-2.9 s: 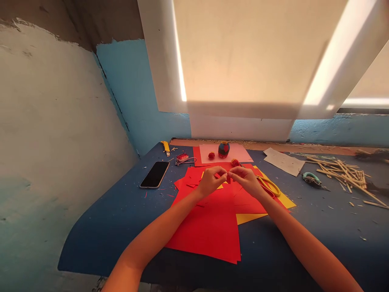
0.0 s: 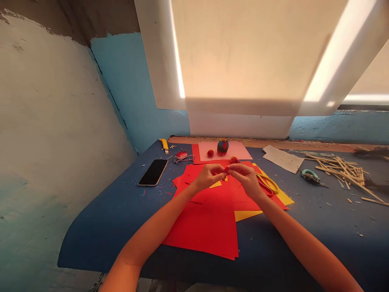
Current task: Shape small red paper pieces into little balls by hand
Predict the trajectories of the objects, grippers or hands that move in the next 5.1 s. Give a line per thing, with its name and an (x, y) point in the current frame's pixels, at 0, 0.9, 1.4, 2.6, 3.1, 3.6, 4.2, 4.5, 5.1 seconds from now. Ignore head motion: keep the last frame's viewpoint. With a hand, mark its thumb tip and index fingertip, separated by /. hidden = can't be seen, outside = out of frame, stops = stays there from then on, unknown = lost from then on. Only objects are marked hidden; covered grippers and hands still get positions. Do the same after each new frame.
left hand: (227, 175)/(227, 176) (229, 172)/(227, 174) (224, 170)/(226, 174) (223, 174)/(224, 177) (221, 169)/(222, 172) (222, 170)/(223, 175) (225, 171)/(226, 168) (225, 170)/(228, 169) (227, 169)/(228, 173)
right hand: (229, 171)/(228, 170) (229, 168)/(228, 170) (229, 171)/(227, 173) (226, 174)/(225, 175) (225, 173)/(220, 171) (227, 173)/(226, 173) (228, 169)/(231, 167) (229, 169)/(228, 167) (231, 171)/(229, 171)

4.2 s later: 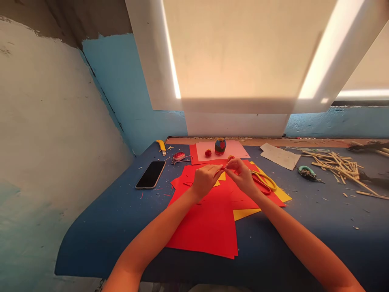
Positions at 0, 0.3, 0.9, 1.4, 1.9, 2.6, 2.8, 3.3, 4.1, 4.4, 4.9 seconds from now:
small red paper piece: (224, 168) (224, 169) (226, 169) (237, 174) (237, 174) (237, 174) (237, 174) hidden hidden hidden hidden
small red paper piece: hidden hidden hidden hidden hidden (191, 171) (197, 164) (216, 181) (215, 179) (218, 177) (220, 170)
left hand: (223, 171)/(224, 168) (223, 170)/(226, 168) (224, 169)/(226, 172) (222, 180)/(217, 178) (201, 172)/(201, 171) (189, 172)/(190, 172) (197, 166)/(200, 163) (218, 180)/(216, 183) (217, 176)/(215, 179) (218, 182)/(219, 180) (219, 173)/(219, 174)
right hand: (225, 169)/(229, 167) (227, 169)/(226, 166) (228, 170)/(227, 170) (245, 172)/(244, 173) (243, 170)/(243, 170) (244, 166)/(245, 168) (242, 161)/(242, 160) (224, 177)/(217, 178) (222, 179)/(219, 182) (221, 179)/(222, 179) (221, 171)/(221, 172)

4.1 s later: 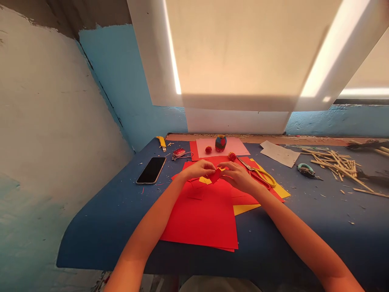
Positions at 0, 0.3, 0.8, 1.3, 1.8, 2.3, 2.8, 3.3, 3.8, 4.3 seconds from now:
small red paper piece: (215, 175) (219, 173) (221, 166) (221, 167) (221, 169) (224, 170) (222, 171) (221, 167) (220, 170) (220, 172)
left hand: (217, 172)/(216, 175) (219, 178)/(219, 177) (219, 169)/(220, 171) (219, 169)/(219, 173) (217, 170)/(218, 172) (224, 177)/(223, 180) (225, 169)/(224, 167) (221, 165)/(220, 166) (220, 167)/(221, 172) (223, 174)/(225, 174)
right hand: (222, 176)/(219, 179) (221, 175)/(223, 176) (222, 167)/(221, 169) (222, 166)/(221, 169) (223, 165)/(221, 169) (227, 163)/(228, 169) (224, 167)/(225, 173) (225, 171)/(221, 173) stops

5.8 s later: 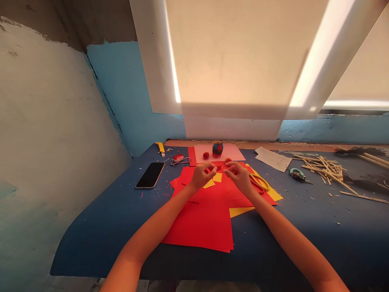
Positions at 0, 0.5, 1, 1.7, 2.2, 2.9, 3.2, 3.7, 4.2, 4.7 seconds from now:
small red paper piece: (219, 168) (218, 172) (220, 169) (218, 173) (217, 175) (219, 182) (218, 169) (220, 171) stops
left hand: (215, 168)/(215, 172) (219, 171)/(218, 174) (216, 168)/(215, 172) (217, 170)/(219, 175) (219, 171)/(219, 175) (217, 182)/(219, 187) (218, 170)/(217, 176) (220, 172)/(219, 177) stops
right hand: (224, 170)/(226, 167) (218, 175)/(217, 168) (224, 168)/(222, 168) (225, 173)/(218, 173) (224, 177)/(217, 178) (222, 176)/(219, 174) (224, 176)/(221, 174) (225, 175)/(220, 177) (222, 170)/(223, 174) (227, 166)/(223, 164)

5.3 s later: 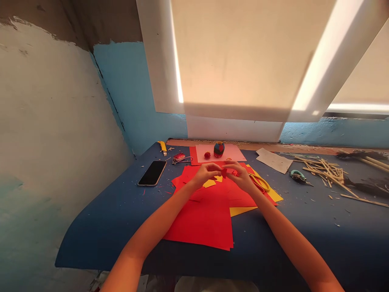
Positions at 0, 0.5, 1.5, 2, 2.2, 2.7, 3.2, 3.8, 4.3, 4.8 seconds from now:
right hand: (226, 172)/(223, 169) (224, 171)/(225, 168) (222, 174)/(227, 166) (223, 173)/(228, 162) (223, 173)/(228, 163) (223, 171)/(227, 165) (223, 172)/(227, 164) (227, 169)/(224, 164) (223, 176)/(222, 178) (235, 160)/(225, 162)

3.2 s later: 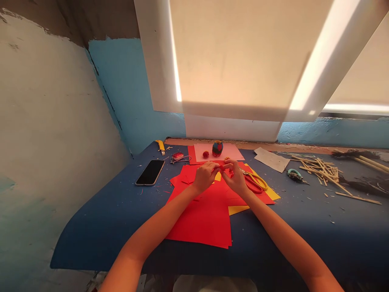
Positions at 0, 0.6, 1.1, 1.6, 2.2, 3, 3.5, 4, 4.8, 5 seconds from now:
left hand: (219, 168)/(220, 169) (221, 169)/(220, 173) (219, 173)/(221, 178) (217, 170)/(217, 176) (219, 173)/(223, 178) (219, 174)/(221, 178) (219, 174)/(220, 179) (220, 175)/(220, 179) (217, 166)/(219, 170) (216, 166)/(216, 170)
right hand: (222, 171)/(225, 163) (225, 168)/(223, 164) (221, 175)/(220, 177) (233, 159)/(224, 161) (224, 172)/(222, 172) (223, 172)/(222, 176) (223, 173)/(222, 176) (223, 174)/(221, 175) (222, 172)/(221, 165) (222, 169)/(223, 166)

